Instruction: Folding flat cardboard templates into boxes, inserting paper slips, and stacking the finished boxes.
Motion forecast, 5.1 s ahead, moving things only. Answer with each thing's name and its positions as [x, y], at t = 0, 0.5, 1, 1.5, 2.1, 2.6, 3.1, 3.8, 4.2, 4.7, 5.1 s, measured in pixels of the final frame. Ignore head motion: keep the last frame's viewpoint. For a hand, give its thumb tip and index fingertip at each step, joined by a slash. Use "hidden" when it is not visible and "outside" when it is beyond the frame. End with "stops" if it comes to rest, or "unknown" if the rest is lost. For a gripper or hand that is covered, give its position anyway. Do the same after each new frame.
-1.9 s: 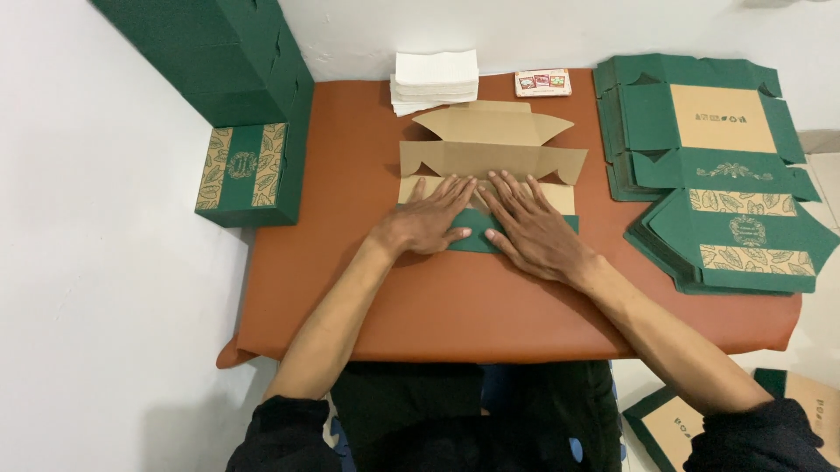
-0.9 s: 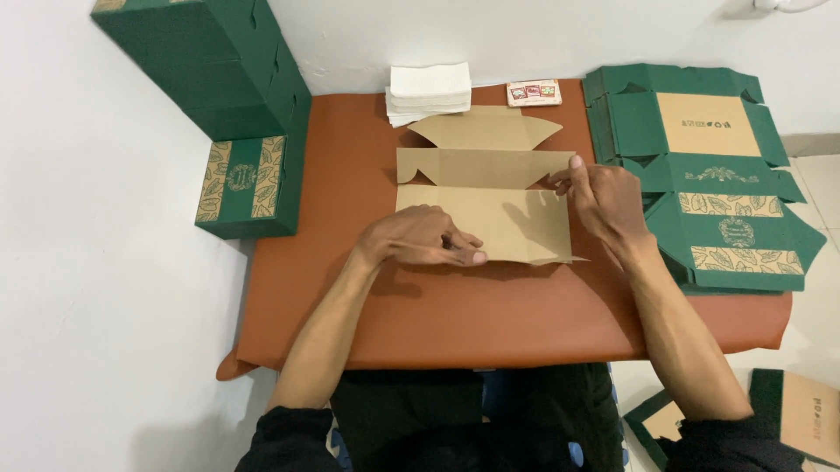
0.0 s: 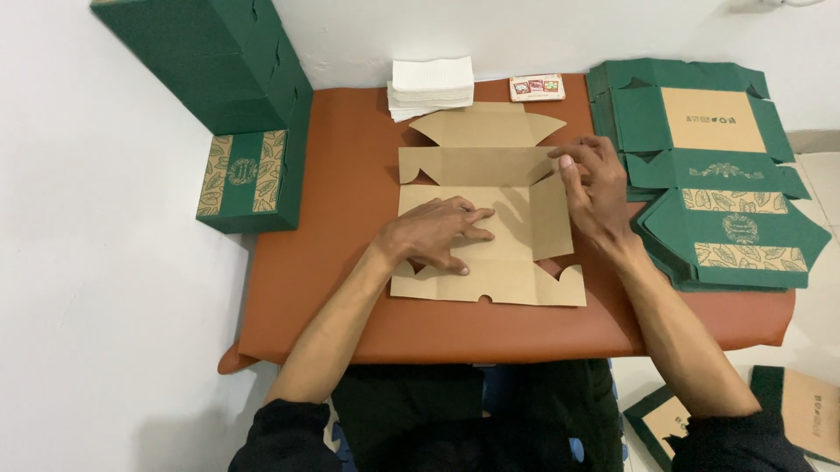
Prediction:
green and kraft cardboard box: [487, 207] [487, 207] [486, 207] [491, 209] [490, 210] [491, 210] [491, 210] [491, 208] [490, 228] [563, 217] [559, 225]
left hand: [462, 273]/[493, 240] [464, 264]/[487, 233] [426, 189]/[428, 185] [425, 193]/[427, 190] [435, 155]/[433, 173] [454, 238]/[459, 207] [457, 234]/[462, 201] [459, 261]/[475, 212] [458, 277]/[479, 226] [466, 220]/[471, 149] [458, 213]/[476, 172]
right hand: [568, 154]/[551, 158] [514, 214]/[507, 198] [508, 240]/[505, 214] [516, 248]/[510, 216] [499, 226]/[508, 216] [489, 229]/[502, 209] [481, 245]/[483, 213] [556, 148]/[563, 121] [567, 153]/[564, 144] [687, 192]/[690, 178] [632, 282]/[644, 228]

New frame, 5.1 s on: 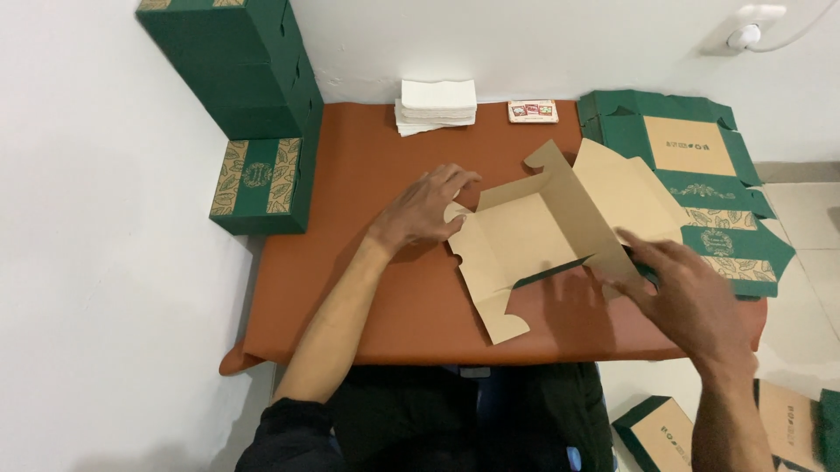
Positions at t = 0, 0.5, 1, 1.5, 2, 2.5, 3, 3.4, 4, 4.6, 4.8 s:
green and kraft cardboard box: [551, 229] [543, 208] [528, 196] stops
left hand: [458, 219]/[476, 181] [427, 260]/[468, 224] [465, 238]/[450, 229] [473, 231]/[472, 212] [476, 237]/[479, 212] [465, 240]/[466, 232] [468, 241]/[468, 231] [482, 240]/[477, 235] stops
right hand: [618, 282]/[628, 233] [534, 238]/[528, 235] [500, 221]/[494, 216] [498, 231]/[493, 222] [496, 235]/[493, 227] [496, 232]/[494, 227] [501, 238]/[495, 228] [520, 226]/[508, 211] [547, 247]/[542, 224] [530, 236]/[534, 226] [525, 239]/[531, 230]

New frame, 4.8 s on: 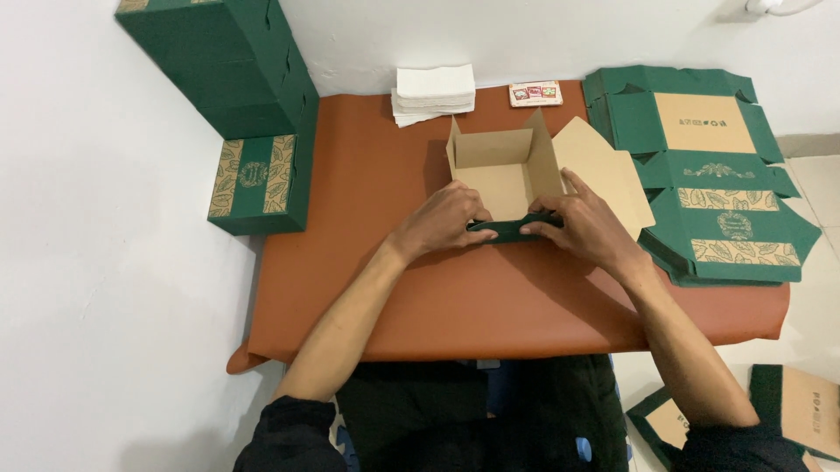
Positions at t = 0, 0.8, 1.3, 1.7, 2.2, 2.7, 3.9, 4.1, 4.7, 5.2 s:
green and kraft cardboard box: [535, 184] [533, 183] [522, 191] [505, 222] [510, 234] [475, 213] [450, 178] stops
left hand: [489, 233]/[488, 228] [488, 234]/[489, 228] [496, 240]/[484, 234] [482, 195]/[470, 200] [483, 233]/[486, 222] [484, 250]/[480, 247] [454, 216]/[475, 163] [467, 207]/[482, 167] [420, 210]/[450, 221] [421, 236]/[444, 232]
right hand: [534, 231]/[539, 221] [520, 239]/[521, 222] [511, 246]/[510, 248] [538, 248]/[539, 247] [559, 202]/[543, 204] [513, 166]/[498, 175] [503, 202]/[517, 194] [498, 203]/[503, 190] [499, 204]/[507, 198] [496, 207]/[513, 205]

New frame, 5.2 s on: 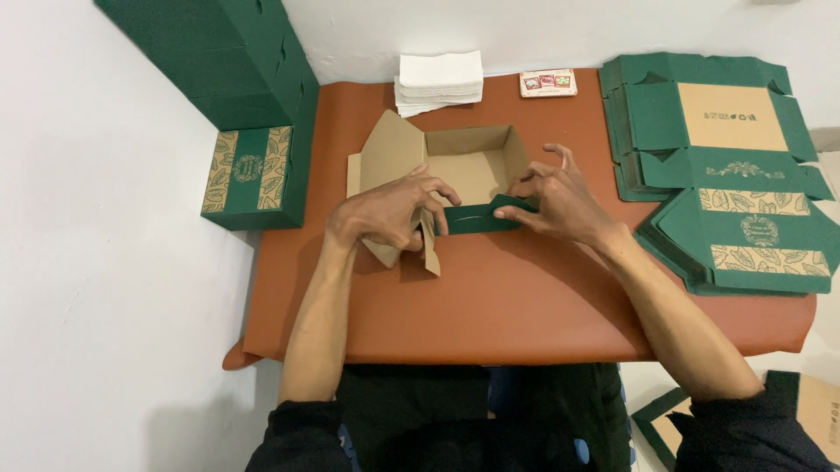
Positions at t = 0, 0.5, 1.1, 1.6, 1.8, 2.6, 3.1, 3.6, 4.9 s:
green and kraft cardboard box: [446, 181] [446, 182] [446, 182] [448, 182] [446, 183] [476, 210] [518, 228] [488, 221] [488, 221]
left hand: [417, 241]/[442, 237] [438, 246]/[442, 236] [444, 218]/[428, 211] [449, 216]/[458, 201] [453, 220]/[457, 212] [480, 265]/[497, 262] [466, 259]/[480, 267] [463, 217]/[470, 221] [422, 159]/[437, 153]
right hand: [500, 210]/[518, 207] [493, 217]/[515, 209] [492, 227]/[511, 209] [492, 228]/[507, 207] [492, 228]/[505, 207] [535, 158]/[539, 157] [577, 126]/[583, 127] [577, 125]/[571, 106] [530, 172]/[529, 165]

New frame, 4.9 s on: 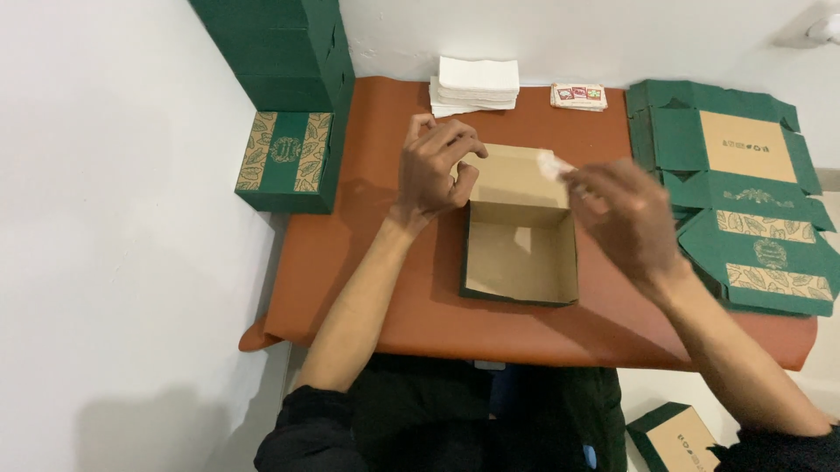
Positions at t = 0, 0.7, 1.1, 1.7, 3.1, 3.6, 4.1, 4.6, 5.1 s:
green and kraft cardboard box: [520, 233] [520, 233] [520, 233] [520, 233] [539, 193] [529, 185] [538, 189] [530, 181] [532, 181]
small printed paper slip: [554, 165] [504, 254] [504, 254] [504, 254] hidden hidden hidden hidden hidden
white paper napkin: hidden [470, 72] [471, 74] [502, 33] [534, 189] stops
left hand: [465, 164]/[481, 159] [436, 140]/[457, 129] [431, 138]/[455, 128] [432, 135]/[456, 124] [480, 135]/[479, 113] [475, 140]/[483, 120] [491, 157]/[508, 137] [502, 169]/[505, 137] [497, 173]/[504, 139]
right hand: [570, 185]/[569, 178] [493, 97]/[487, 76] [494, 88]/[491, 92] [506, 53]/[518, 50] [619, 138]/[639, 121] [600, 148]/[625, 124] [601, 155]/[608, 130] [589, 167]/[585, 151] [590, 170]/[587, 150]

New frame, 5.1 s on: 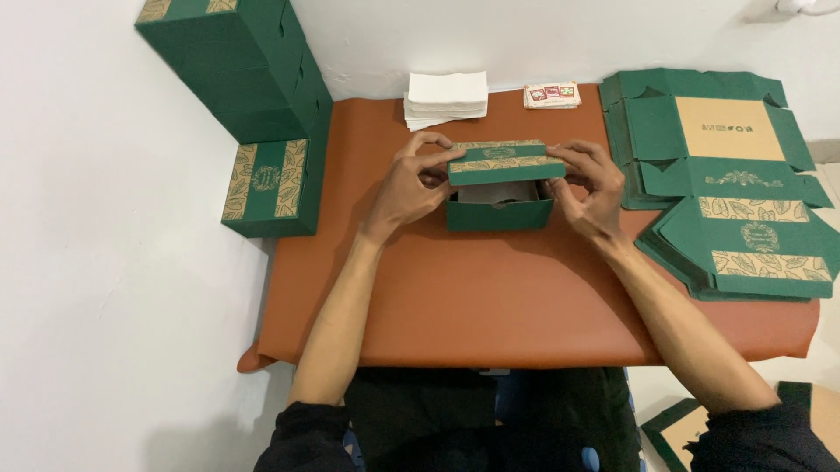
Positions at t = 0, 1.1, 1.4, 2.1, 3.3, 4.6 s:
green and kraft cardboard box: [501, 185] [500, 184] [498, 185] [498, 186] [499, 184] [263, 177]
left hand: [464, 180]/[466, 147] [450, 217]/[473, 166] [469, 216]/[484, 189] [475, 230]/[489, 186] [483, 233]/[484, 153] [309, 194]/[239, 180]
right hand: [555, 170]/[549, 150] [522, 211]/[512, 183] [520, 210]/[508, 189] [513, 220]/[509, 190] [518, 206]/[510, 183] [528, 169]/[521, 141]

